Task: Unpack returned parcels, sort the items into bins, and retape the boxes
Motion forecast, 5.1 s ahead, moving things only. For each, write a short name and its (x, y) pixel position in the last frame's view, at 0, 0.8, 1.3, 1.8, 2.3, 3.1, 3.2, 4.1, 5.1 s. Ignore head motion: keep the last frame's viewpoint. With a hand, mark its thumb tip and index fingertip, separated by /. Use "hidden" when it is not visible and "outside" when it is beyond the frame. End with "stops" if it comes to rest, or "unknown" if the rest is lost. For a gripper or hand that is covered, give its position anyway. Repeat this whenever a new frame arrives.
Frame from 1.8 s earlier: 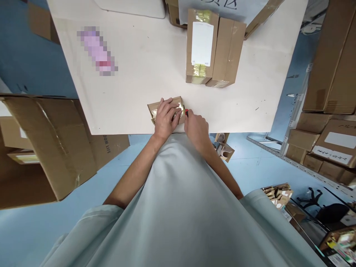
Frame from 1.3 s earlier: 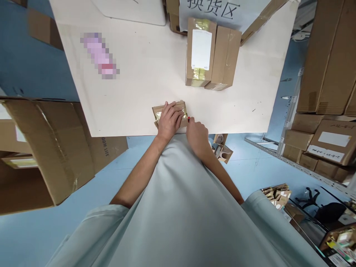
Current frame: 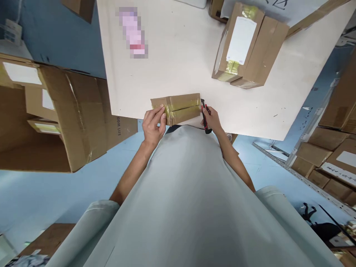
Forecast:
small cardboard box with yellow tape: (178, 109) (195, 101) (196, 100) (196, 100) (196, 101) (196, 101) (195, 99) stops
red and black utility knife: (205, 117) (196, 111) (173, 108) (172, 111) (194, 110) (230, 111) stops
left hand: (165, 115)/(168, 108) (176, 95)/(175, 94) (177, 95)/(176, 94) (178, 96)/(179, 94) (176, 96)/(178, 95) (180, 104)/(183, 91) (180, 103)/(184, 90) (172, 87)/(171, 78) (173, 109)/(179, 108)
right hand: (202, 106)/(202, 111) (197, 113)/(198, 110) (178, 110)/(181, 108) (181, 117)/(181, 117) (195, 112)/(198, 108) (212, 105)/(213, 100) (208, 106)/(210, 99) (206, 108)/(206, 100) (210, 110)/(205, 104)

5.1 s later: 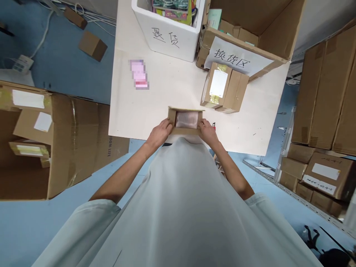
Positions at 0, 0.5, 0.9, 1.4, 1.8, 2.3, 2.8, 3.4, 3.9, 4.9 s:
small cardboard box with yellow tape: (186, 121) (183, 122) (184, 115) (188, 116) (191, 115) (186, 106) stops
small pink book: hidden hidden hidden hidden hidden (182, 113) (184, 113) (250, 99) (191, 115) (214, 103)
white foam wrapping sheet: (187, 120) (187, 120) (187, 120) (190, 114) (186, 115) (183, 109) (215, 79) (196, 105) (179, 115) (198, 134)
left hand: (168, 130)/(173, 129) (171, 132)/(172, 131) (170, 130)/(173, 130) (189, 122)/(184, 121) (176, 119)/(172, 119) (170, 114)/(168, 116) (165, 109)/(163, 111) (161, 104)/(166, 108) (167, 112)/(169, 108) (211, 106)/(202, 110)
right hand: (200, 130)/(195, 126) (190, 131)/(192, 122) (197, 111)/(194, 106) (197, 114)/(194, 107) (197, 114)/(194, 107) (190, 117)/(194, 105) (195, 114)/(193, 107) (253, 110)/(251, 115) (197, 121)/(192, 120) (226, 109)/(219, 111)

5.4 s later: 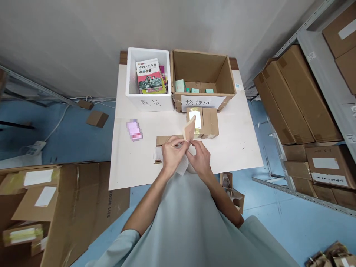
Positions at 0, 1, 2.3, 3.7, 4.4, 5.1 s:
small pink book: (190, 131) (185, 145) (183, 147) (166, 138) (174, 148) (152, 88)
left hand: (188, 140)/(188, 142) (174, 145)/(173, 144) (176, 144)/(173, 154) (167, 140)/(166, 137) (164, 149)/(164, 145) (156, 156)/(152, 153)
right hand: (186, 147)/(188, 143) (195, 142)/(191, 140) (193, 142)/(193, 151) (175, 149)/(171, 147) (175, 148)/(177, 147) (187, 153)/(191, 151)

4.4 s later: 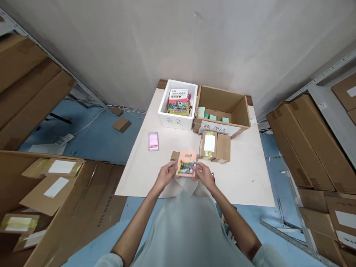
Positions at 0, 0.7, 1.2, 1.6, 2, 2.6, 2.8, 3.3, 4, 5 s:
small cardboard box with yellow tape: (177, 159) (177, 159) (177, 159) (177, 159) (177, 159) (177, 159) (177, 159) (177, 159) (197, 173) outside
small pink book: (186, 165) (181, 111) hidden hidden hidden hidden hidden hidden hidden hidden
white foam wrapping sheet: (186, 186) (186, 186) (184, 174) (196, 182) (192, 181) (190, 171) (188, 176) (187, 178) (251, 237) (251, 237)
left hand: (181, 164)/(180, 160) (170, 169)/(166, 166) (175, 169)/(173, 170) (184, 171)/(184, 167) (179, 173)/(180, 170) (188, 177)/(191, 167) (186, 173)/(191, 171) (186, 175)/(191, 172) (176, 173)/(177, 171) (263, 235)/(263, 230)
right hand: (191, 165)/(191, 164) (198, 173)/(202, 171) (193, 173)/(198, 169) (205, 184)/(207, 180) (197, 187)/(204, 180) unknown

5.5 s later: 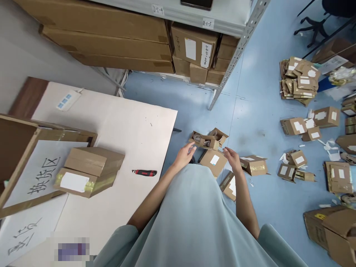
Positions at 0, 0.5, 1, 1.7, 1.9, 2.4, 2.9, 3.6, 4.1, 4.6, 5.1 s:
cardboard box with white labels and yellow tape: (78, 182) (78, 182) (78, 182) (81, 182) (82, 186) (102, 203) (112, 206) (119, 211) (126, 204) (115, 211) (122, 212)
left hand: (196, 147)/(196, 143) (149, 160)/(152, 157) (102, 214)/(107, 206) (93, 198)/(92, 191) (93, 204)/(89, 197) (119, 226)/(120, 219) (125, 223)/(120, 219) (114, 229)/(113, 231) (129, 225)/(127, 222) (112, 238)/(115, 232) (117, 237)/(116, 231)
right hand: (224, 148)/(222, 147) (178, 139)/(179, 139) (111, 180)/(116, 175) (95, 186)/(99, 176) (99, 190)/(100, 182) (103, 190)/(96, 181) (121, 189)/(113, 185) (129, 201)/(125, 193) (136, 192)/(138, 186) (124, 197)/(127, 191) (130, 197)/(129, 191)

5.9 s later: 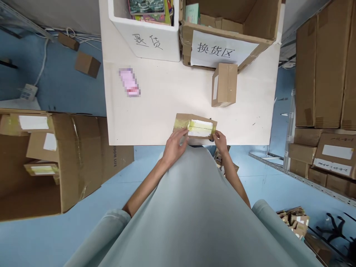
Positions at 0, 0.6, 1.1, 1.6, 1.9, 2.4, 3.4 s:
cardboard box with white labels and yellow tape: (195, 128) (178, 126) (184, 125) (188, 132) (185, 127) (181, 122) (177, 122)
plain brown cardboard box with clear tape: (225, 85) (225, 85) (225, 85) (225, 85) (225, 85) (225, 85) (217, 89)
left hand: (187, 137)/(189, 131) (160, 130)/(159, 125) (166, 128)/(164, 127) (171, 141)/(170, 139) (168, 130)/(169, 128) (163, 124)/(162, 123) (213, 108)/(210, 102)
right hand: (212, 132)/(212, 131) (189, 133)/(186, 129) (202, 125)/(200, 126) (205, 142)/(205, 142) (204, 129)/(202, 130) (200, 126)/(198, 127) (223, 102)/(221, 99)

